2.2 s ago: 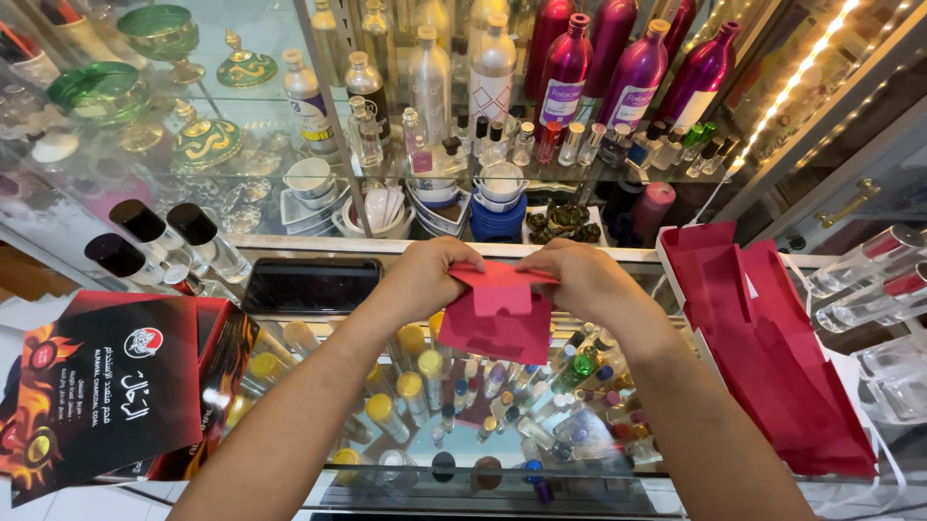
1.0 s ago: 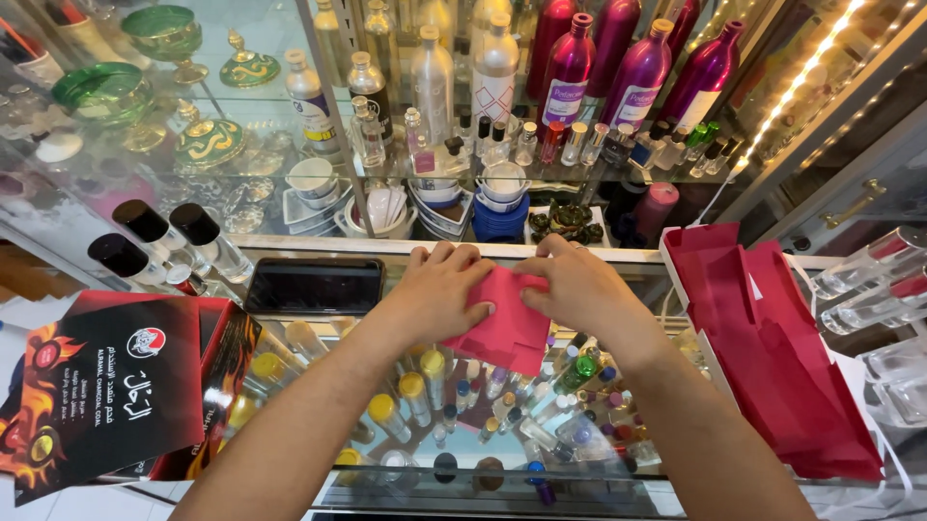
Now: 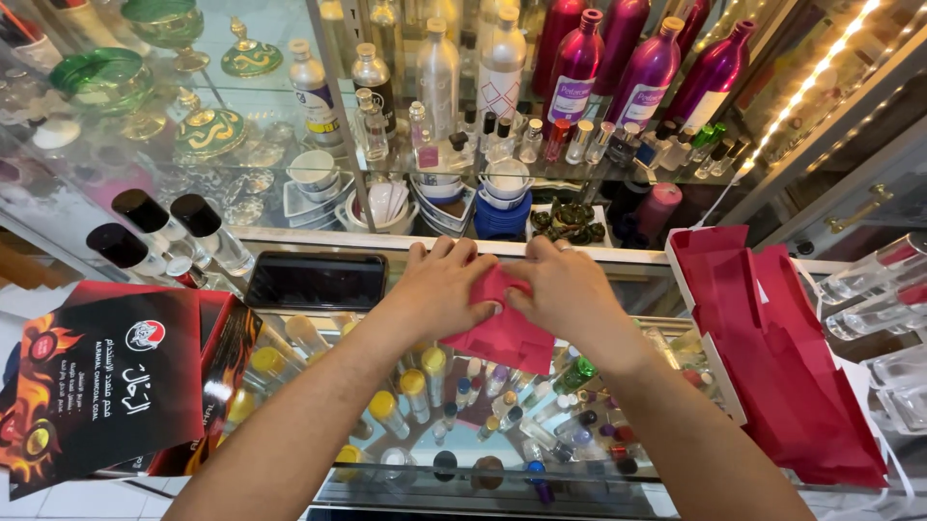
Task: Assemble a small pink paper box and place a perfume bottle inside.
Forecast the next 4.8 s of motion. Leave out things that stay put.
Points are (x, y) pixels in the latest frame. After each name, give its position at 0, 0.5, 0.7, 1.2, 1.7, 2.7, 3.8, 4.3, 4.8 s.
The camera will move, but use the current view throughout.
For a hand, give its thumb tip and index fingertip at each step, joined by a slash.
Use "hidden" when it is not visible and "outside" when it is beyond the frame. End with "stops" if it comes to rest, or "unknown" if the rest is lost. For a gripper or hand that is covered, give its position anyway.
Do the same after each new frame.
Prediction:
small pink paper box blank: (505, 316) (509, 314) (508, 316) (509, 317) (506, 314) (508, 320) (521, 281) (513, 268) (509, 250)
left hand: (498, 308)/(492, 265) (498, 308)/(491, 266) (499, 308)/(491, 268) (501, 309)/(493, 269) (497, 307)/(484, 270) (474, 320)/(503, 281) (497, 319)/(491, 288) (492, 306)/(488, 281) (497, 294)/(489, 279)
right hand: (506, 296)/(507, 276) (512, 289)/(512, 279) (520, 281)/(525, 280) (528, 283)/(533, 283) (517, 297)/(527, 277) (541, 342)/(518, 285) (537, 259)/(555, 217) (529, 275)/(529, 255) (544, 263)/(531, 240)

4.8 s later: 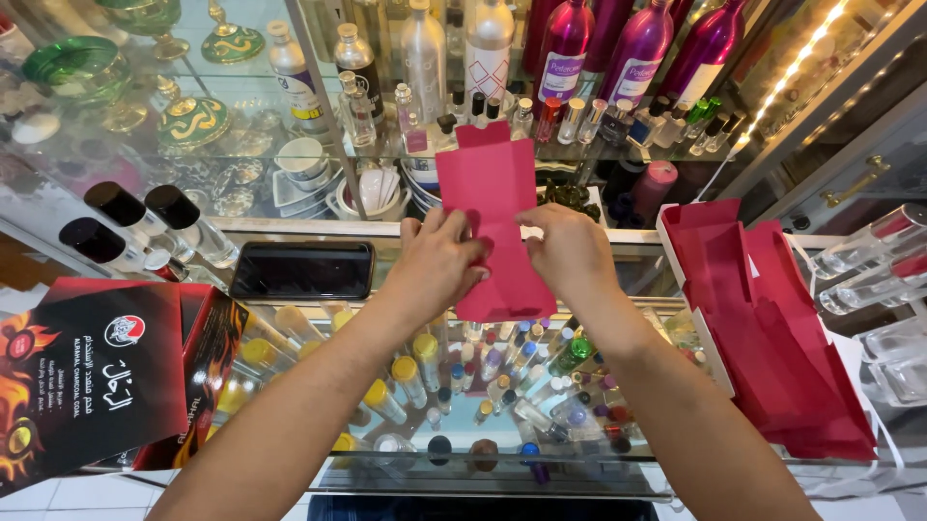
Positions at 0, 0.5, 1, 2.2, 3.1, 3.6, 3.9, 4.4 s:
small pink paper box blank: (497, 232) (500, 236) (506, 233) (501, 286) (500, 304) stops
left hand: (486, 277)/(477, 261) (499, 344)/(494, 275) (491, 328)/(493, 277) (465, 329)/(469, 259) (461, 318)/(471, 245) (444, 310)/(465, 267) (467, 334)/(480, 256) (470, 325)/(482, 252)
right hand: (533, 243)/(519, 221) (514, 235)/(521, 225) (520, 225)/(537, 198) (535, 256)/(520, 252) (497, 275)/(488, 248) (528, 275)/(523, 266) (517, 276)/(509, 265) (529, 267)/(526, 266)

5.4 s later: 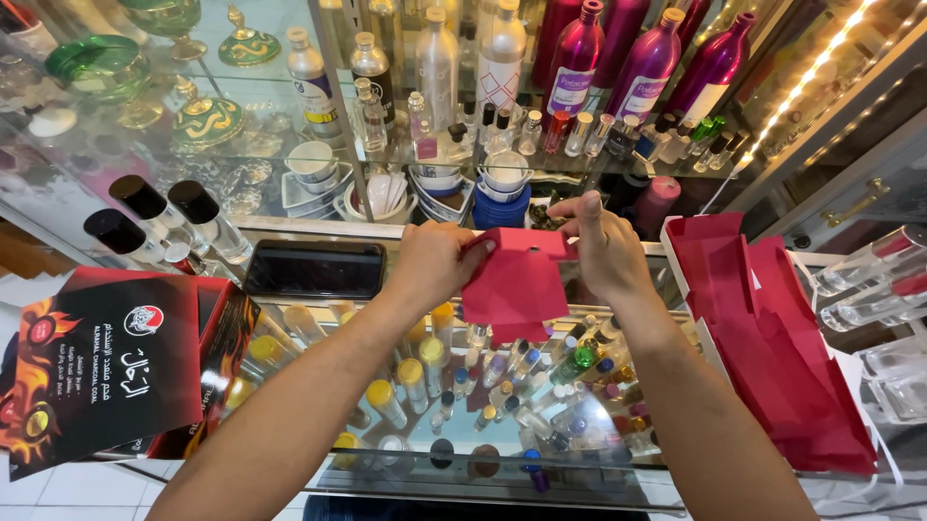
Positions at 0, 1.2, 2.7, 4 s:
small pink paper box blank: (516, 279) (512, 252) (501, 259) (494, 277)
left hand: (495, 247)/(474, 263) (512, 310)/(506, 254) (502, 306)/(502, 263) (502, 320)/(499, 263)
right hand: (597, 190)/(551, 221) (572, 225)/(571, 236) (513, 278)/(511, 226) (512, 274)/(508, 230)

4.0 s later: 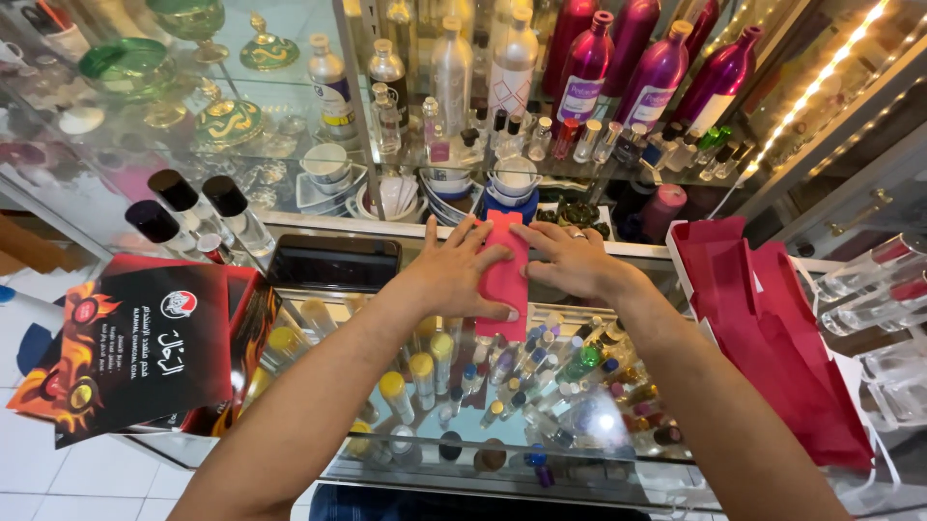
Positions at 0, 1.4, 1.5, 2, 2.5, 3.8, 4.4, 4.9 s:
left hand: (511, 316)/(509, 262) (511, 318)/(506, 260) (512, 318)/(508, 260) (513, 317)/(508, 259) (511, 318)/(508, 259) (514, 330)/(496, 248) (501, 272)/(494, 248) (469, 267)/(486, 245)
right hand: (522, 273)/(518, 231) (526, 301)/(528, 231) (526, 307)/(526, 225) (526, 253)/(537, 210) (529, 253)/(542, 205) (523, 287)/(499, 267) (506, 289)/(500, 252) (509, 301)/(502, 246)

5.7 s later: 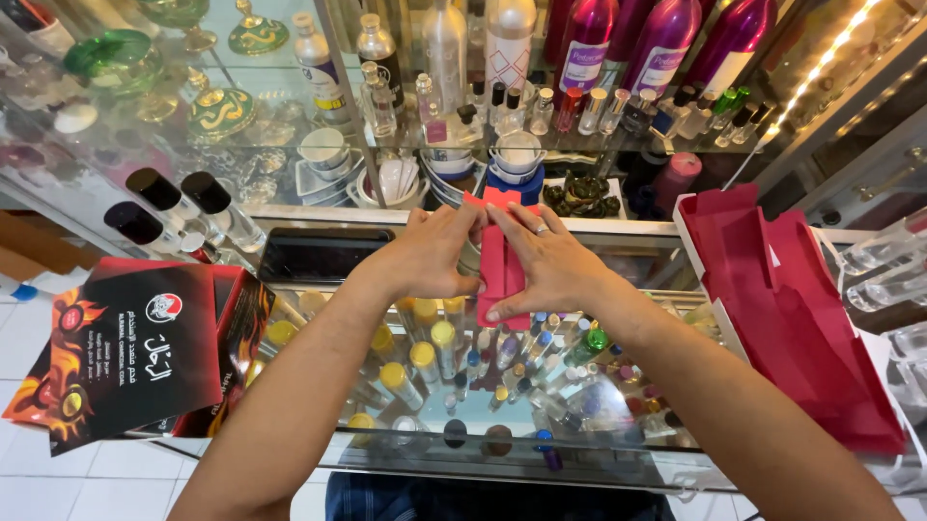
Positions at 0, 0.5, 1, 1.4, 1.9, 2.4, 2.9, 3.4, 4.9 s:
left hand: (477, 291)/(481, 236) (481, 301)/(481, 238) (478, 288)/(479, 241) (480, 291)/(479, 240) (478, 295)/(477, 245) (480, 308)/(489, 242) (481, 271)/(481, 226) (481, 268)/(473, 229) (486, 310)/(485, 242)
right hand: (484, 328)/(491, 209) (485, 326)/(490, 212) (494, 292)/(486, 231) (494, 318)/(491, 229) (495, 316)/(495, 236) (493, 316)/(496, 239) (497, 296)/(497, 235) (493, 305)/(495, 239) (493, 313)/(494, 245)

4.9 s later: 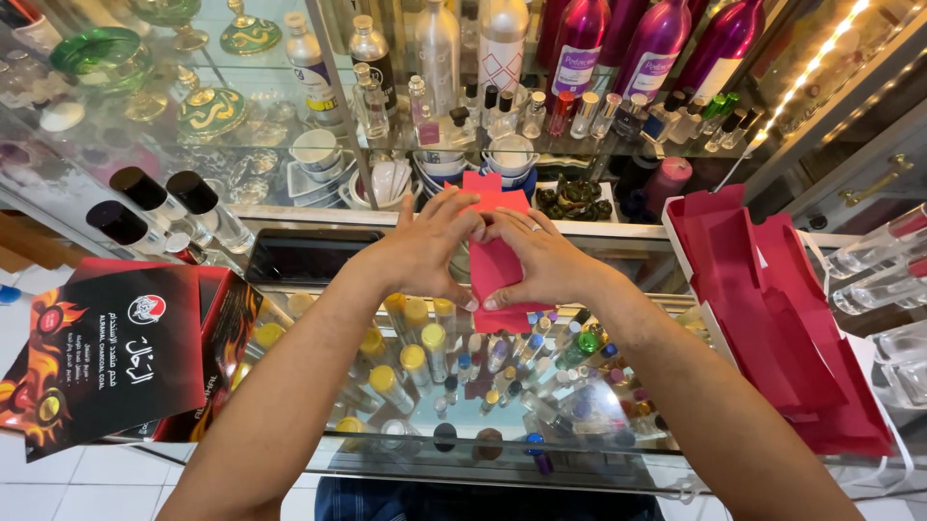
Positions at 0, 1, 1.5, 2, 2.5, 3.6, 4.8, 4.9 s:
left hand: (475, 309)/(474, 241) (474, 304)/(469, 238) (467, 242)/(459, 214) (466, 269)/(492, 252) (467, 270)/(464, 259) (488, 300)/(482, 279) (482, 307)/(485, 262) (477, 308)/(481, 262)
right hand: (481, 312)/(483, 244) (486, 326)/(482, 246) (485, 328)/(480, 244) (492, 315)/(485, 220) (510, 288)/(483, 222) (500, 294)/(499, 276) stops

